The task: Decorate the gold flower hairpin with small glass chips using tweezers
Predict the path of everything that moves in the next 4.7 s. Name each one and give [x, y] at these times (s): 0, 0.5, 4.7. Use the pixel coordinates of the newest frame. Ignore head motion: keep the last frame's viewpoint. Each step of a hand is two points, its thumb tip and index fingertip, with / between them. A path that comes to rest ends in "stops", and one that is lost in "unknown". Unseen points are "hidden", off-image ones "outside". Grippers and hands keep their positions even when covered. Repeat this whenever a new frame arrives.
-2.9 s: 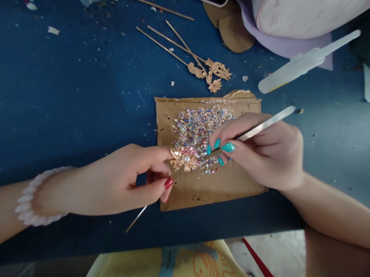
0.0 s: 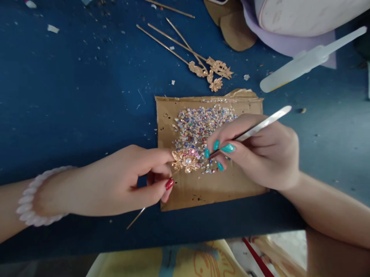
gold flower hairpin with pearl and pink chips: [186, 161] [184, 153] [175, 157]
metal tweezers: [246, 135] [295, 219] [176, 235]
left hand: [166, 179]/[165, 192] [168, 176]/[173, 180] unknown
right hand: [216, 149]/[221, 151] [233, 217]/[223, 186] [169, 218]/[166, 199]

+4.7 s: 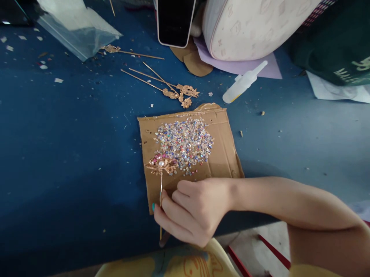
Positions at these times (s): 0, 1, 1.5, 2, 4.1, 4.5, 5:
gold flower hairpin with pearl and pink chips: [161, 165] [158, 165] [156, 165] [162, 167] [153, 162] [149, 173] [145, 177]
metal tweezers: [165, 237] [163, 240] [163, 237] [168, 243] outside [219, 147] [216, 145]
right hand: [158, 222]/[155, 204] [156, 220]/[153, 205] [155, 218]/[154, 204] [162, 226]/[154, 208] outside/[221, 236] [207, 146]/[196, 148] [201, 142]/[199, 146]

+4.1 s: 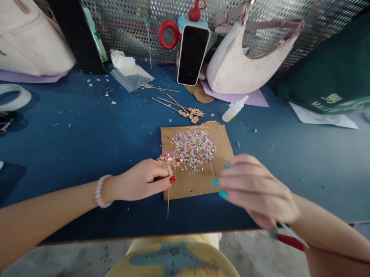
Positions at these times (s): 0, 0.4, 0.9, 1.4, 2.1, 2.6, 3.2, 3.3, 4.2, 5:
gold flower hairpin with pearl and pink chips: [169, 160] [165, 168] [163, 170] [163, 170] [162, 172] [164, 171] [163, 172] stops
metal tweezers: [286, 229] [220, 151] [218, 151] [217, 150] [220, 150] [219, 152] stops
left hand: [174, 177]/[156, 190] [172, 180]/[156, 196] [172, 181]/[160, 197] [172, 182]/[162, 196] [170, 184]/[161, 199] [169, 183]/[156, 198] stops
right hand: [266, 238]/[222, 210] [211, 148]/[202, 152] [206, 149]/[204, 151] [207, 148]/[205, 152] [210, 148]/[209, 152] stops

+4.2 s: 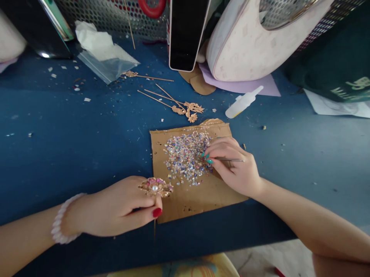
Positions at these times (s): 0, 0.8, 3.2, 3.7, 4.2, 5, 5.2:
metal tweezers: [223, 159] [225, 161] hidden hidden [343, 270] [228, 151] [228, 151]
left hand: [161, 205]/[148, 223] [161, 204]/[150, 224] [163, 204]/[155, 221] [161, 203]/[154, 220] [160, 203]/[155, 221] [159, 201]/[148, 220] [158, 201]/[149, 220]

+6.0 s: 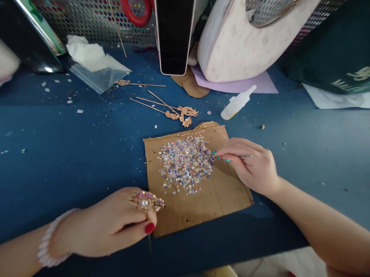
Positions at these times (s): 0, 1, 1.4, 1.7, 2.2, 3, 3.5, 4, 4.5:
gold flower hairpin with pearl and pink chips: [146, 202] [140, 206] [140, 206] [140, 207] [140, 207] [149, 200] [150, 195] [150, 196] [150, 192]
metal tweezers: [232, 155] [237, 156] [236, 157] [238, 158] [236, 153] [239, 152] [240, 165] [234, 170] [235, 168]
left hand: [154, 214]/[148, 235] [147, 219]/[143, 239] [147, 220]/[143, 239] [147, 219]/[144, 237] [149, 220]/[144, 240] [157, 214]/[146, 234] [157, 215]/[147, 233] [155, 217]/[146, 234] [154, 213]/[164, 223]
right hand: [224, 149]/[217, 158] [226, 152]/[224, 160] [225, 153]/[221, 161] [226, 154]/[224, 161] [229, 149]/[221, 158] [229, 148]/[224, 154] [233, 164]/[222, 166] [228, 170]/[218, 171] [224, 169]/[216, 170]

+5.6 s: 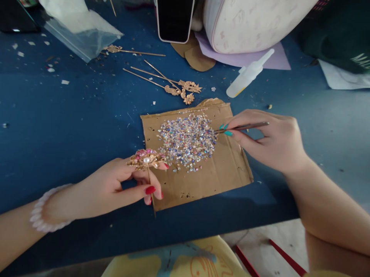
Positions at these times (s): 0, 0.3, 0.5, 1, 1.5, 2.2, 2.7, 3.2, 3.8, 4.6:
gold flower hairpin with pearl and pink chips: [146, 161] [146, 160] [145, 160] [146, 158] [146, 158] [151, 160] [160, 172] [161, 168] stops
metal tweezers: [242, 128] [242, 129] [242, 129] [242, 131] [243, 130] [257, 145] [222, 196] [215, 185] [214, 189] [216, 191]
small pale glass chip: hidden hidden hidden hidden hidden hidden [171, 185] [168, 175] stops
left hand: [150, 183]/[157, 196] [149, 181]/[159, 191] [149, 181]/[156, 193] [149, 180]/[158, 191] [147, 181]/[159, 193] [150, 182]/[157, 201] [160, 195]/[156, 211] [162, 193]/[178, 182] [160, 195]/[180, 181] [159, 196]/[175, 188]
right hand: [230, 129]/[227, 133] [231, 129]/[228, 134] [229, 130]/[227, 136] [230, 131]/[227, 135] [231, 129]/[227, 135] [229, 147]/[228, 152] [204, 195]/[203, 200] [196, 182]/[195, 190] [194, 181]/[193, 190] [196, 183]/[193, 196]

